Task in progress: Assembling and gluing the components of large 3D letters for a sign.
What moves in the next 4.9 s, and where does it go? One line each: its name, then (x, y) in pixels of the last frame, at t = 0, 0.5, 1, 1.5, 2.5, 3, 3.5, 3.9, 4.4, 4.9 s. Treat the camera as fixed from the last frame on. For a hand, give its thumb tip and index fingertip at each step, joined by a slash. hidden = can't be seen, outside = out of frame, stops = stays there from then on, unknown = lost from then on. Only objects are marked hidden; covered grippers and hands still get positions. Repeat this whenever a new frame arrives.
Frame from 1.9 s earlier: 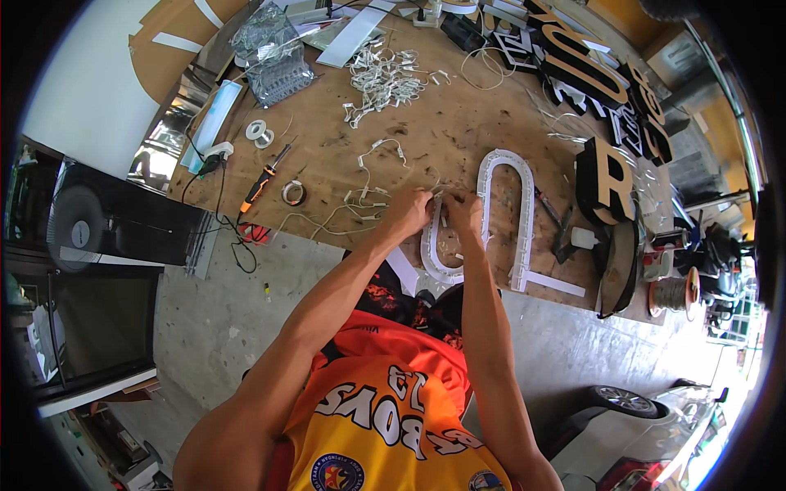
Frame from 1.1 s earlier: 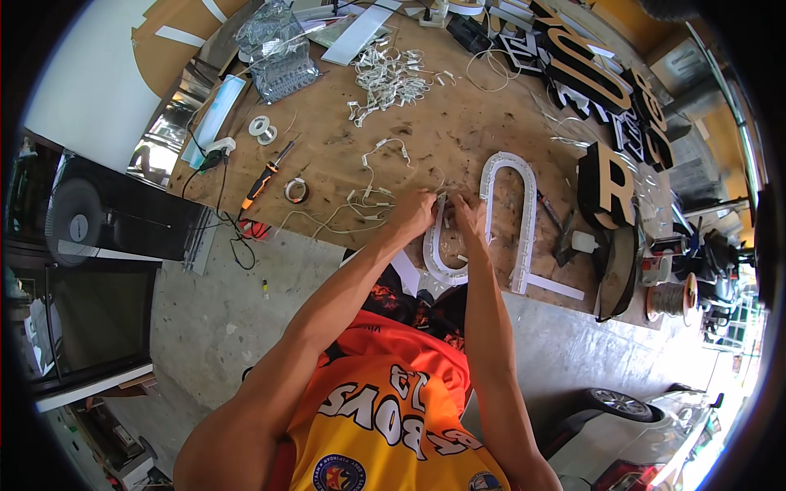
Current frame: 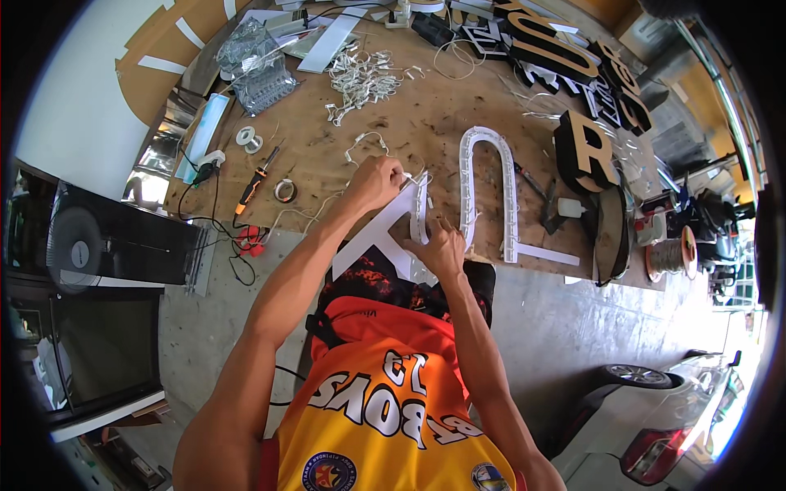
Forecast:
white joined S and A letter panel: (468, 203) (483, 184) (479, 187) (479, 187) (475, 199) stops
wired string of white LED modules: (344, 190) (359, 189) (374, 195) stops
left hand: (401, 179)/(398, 178) (410, 192)/(406, 196) (417, 211)/(417, 219) (420, 210)/(423, 219) (420, 192)/(424, 202) (415, 198)/(421, 208) stops
right hand: (415, 237)/(431, 224) (459, 225)/(464, 209) (426, 208)/(420, 215) (478, 248)/(481, 244) (433, 216)/(442, 210) (437, 189)/(438, 185) (435, 191)/(437, 189) (435, 191)/(438, 188) (436, 191)/(439, 188) (428, 189)/(437, 189)

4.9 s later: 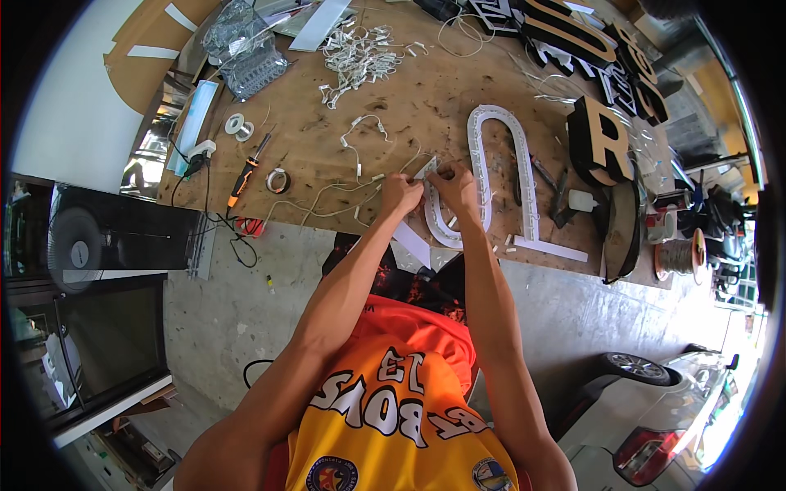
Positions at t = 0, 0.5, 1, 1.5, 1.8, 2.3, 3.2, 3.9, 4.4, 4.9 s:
left hand: (418, 182)/(419, 193) (418, 181)/(416, 193) (399, 206)/(397, 216) (407, 204)/(407, 212) (416, 209)/(417, 220) (418, 211)/(415, 219) (412, 209)/(406, 217) (423, 186)/(417, 188) (422, 184)/(417, 188) (426, 186)/(424, 186)
right hand: (429, 175)/(439, 174) (426, 177)/(440, 175) (425, 189)/(441, 183) (445, 221)/(455, 204) (435, 213)/(434, 220) (430, 208)/(426, 218) (467, 238)/(466, 232) (438, 192)/(445, 190) stops

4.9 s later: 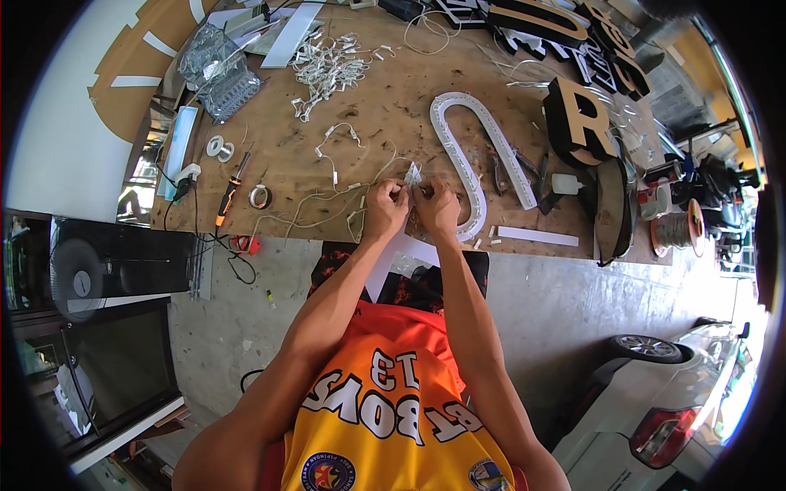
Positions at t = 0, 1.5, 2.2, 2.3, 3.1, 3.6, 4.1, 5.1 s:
white glue bottle with blue tip: (565, 184) (565, 184) (565, 184) (565, 184) (565, 184) (565, 184) (563, 196) (424, 219)
left hand: (404, 187)/(402, 187) (409, 193)/(404, 194) (405, 202)/(404, 194) (406, 206)/(408, 193) (407, 214)/(409, 193) (402, 219)/(404, 189) (403, 212)/(406, 187) (391, 198)/(405, 188)
right hand: (417, 189)/(426, 188) (415, 185)/(427, 185) (413, 185)/(425, 185) (412, 187)/(426, 185) (574, 188)/(576, 204) (569, 182)/(569, 190) (560, 198)/(572, 198) (420, 221)/(428, 216)

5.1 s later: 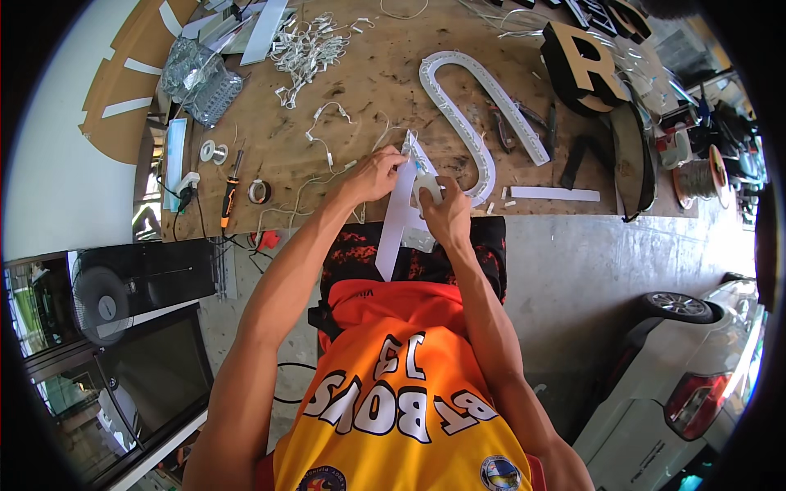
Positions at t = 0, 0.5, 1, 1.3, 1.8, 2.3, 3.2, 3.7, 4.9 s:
white glue bottle with blue tip: (426, 188) (425, 191) (460, 199) (496, 189) (581, 146) (576, 134) stops
left hand: (392, 171)/(406, 158) (392, 171)/(406, 157) (402, 174)/(404, 162) (406, 177)/(407, 164) (402, 179)/(404, 163) (413, 190)/(408, 167) (408, 182)/(406, 158) (404, 180)/(402, 157) (401, 186)/(402, 190)
right hand: (425, 190)/(433, 185) (423, 194)/(433, 185) (457, 202)/(468, 192) (494, 191)/(504, 185) (575, 146)/(589, 146) (563, 133)/(579, 140) (577, 139)/(591, 138) (477, 195)/(482, 184) (410, 184)/(404, 194)

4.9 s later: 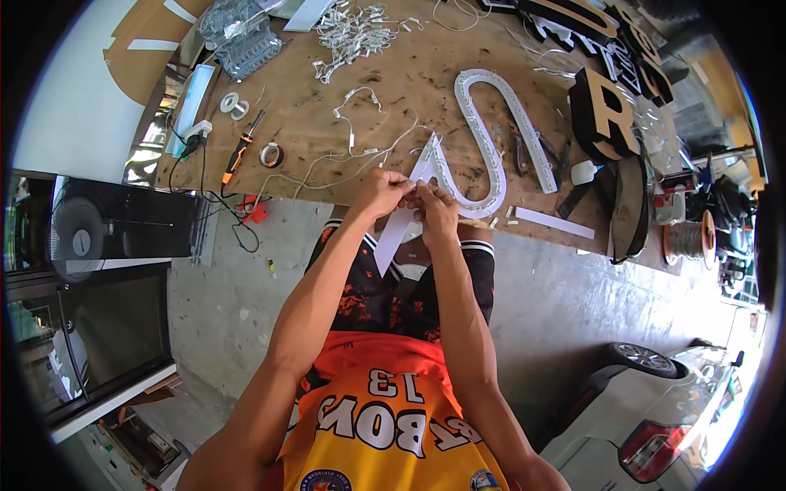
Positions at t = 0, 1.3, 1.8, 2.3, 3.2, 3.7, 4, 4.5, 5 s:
left hand: (412, 184)/(411, 188) (418, 180)/(412, 182) (419, 182)/(413, 185) (422, 182)/(415, 186) (414, 195)/(411, 189) (395, 206)/(394, 209) (399, 205)/(395, 210) (402, 201)/(398, 201) (401, 198)/(401, 197)
right hand: (422, 184)/(414, 191) (437, 173)/(437, 154) (433, 177)/(431, 161) (433, 175)/(432, 160) (426, 171)/(431, 157) (428, 168)/(435, 156) (413, 199)/(410, 205) (413, 188)/(409, 199) (420, 191)/(414, 203)

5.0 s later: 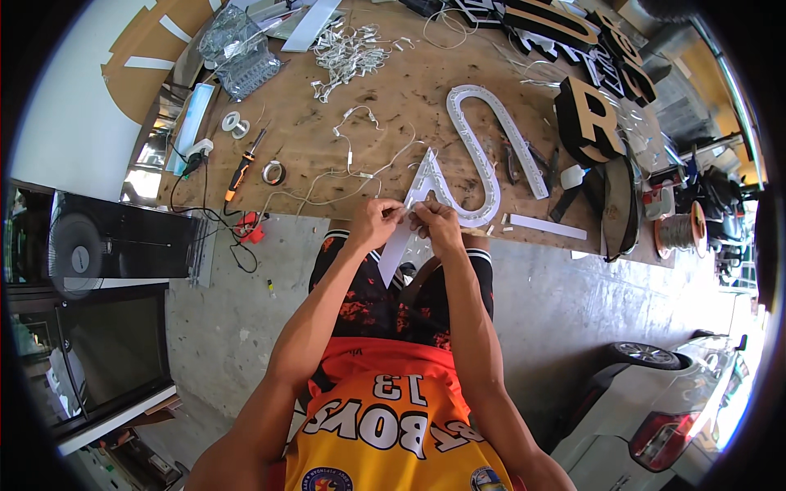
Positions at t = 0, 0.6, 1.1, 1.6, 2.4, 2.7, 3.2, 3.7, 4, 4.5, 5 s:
left hand: (402, 211)/(402, 210) (394, 211)/(393, 212) (401, 205)/(398, 208) (413, 206)/(408, 209) (415, 206)/(410, 210) (416, 206)/(410, 211) (415, 202)/(410, 206) (417, 205)/(411, 208) (418, 204)/(410, 207) (414, 209)/(410, 208) (405, 216)/(408, 206)
right hand: (420, 203)/(414, 215) (433, 203)/(429, 190) (424, 192)/(421, 186) stops

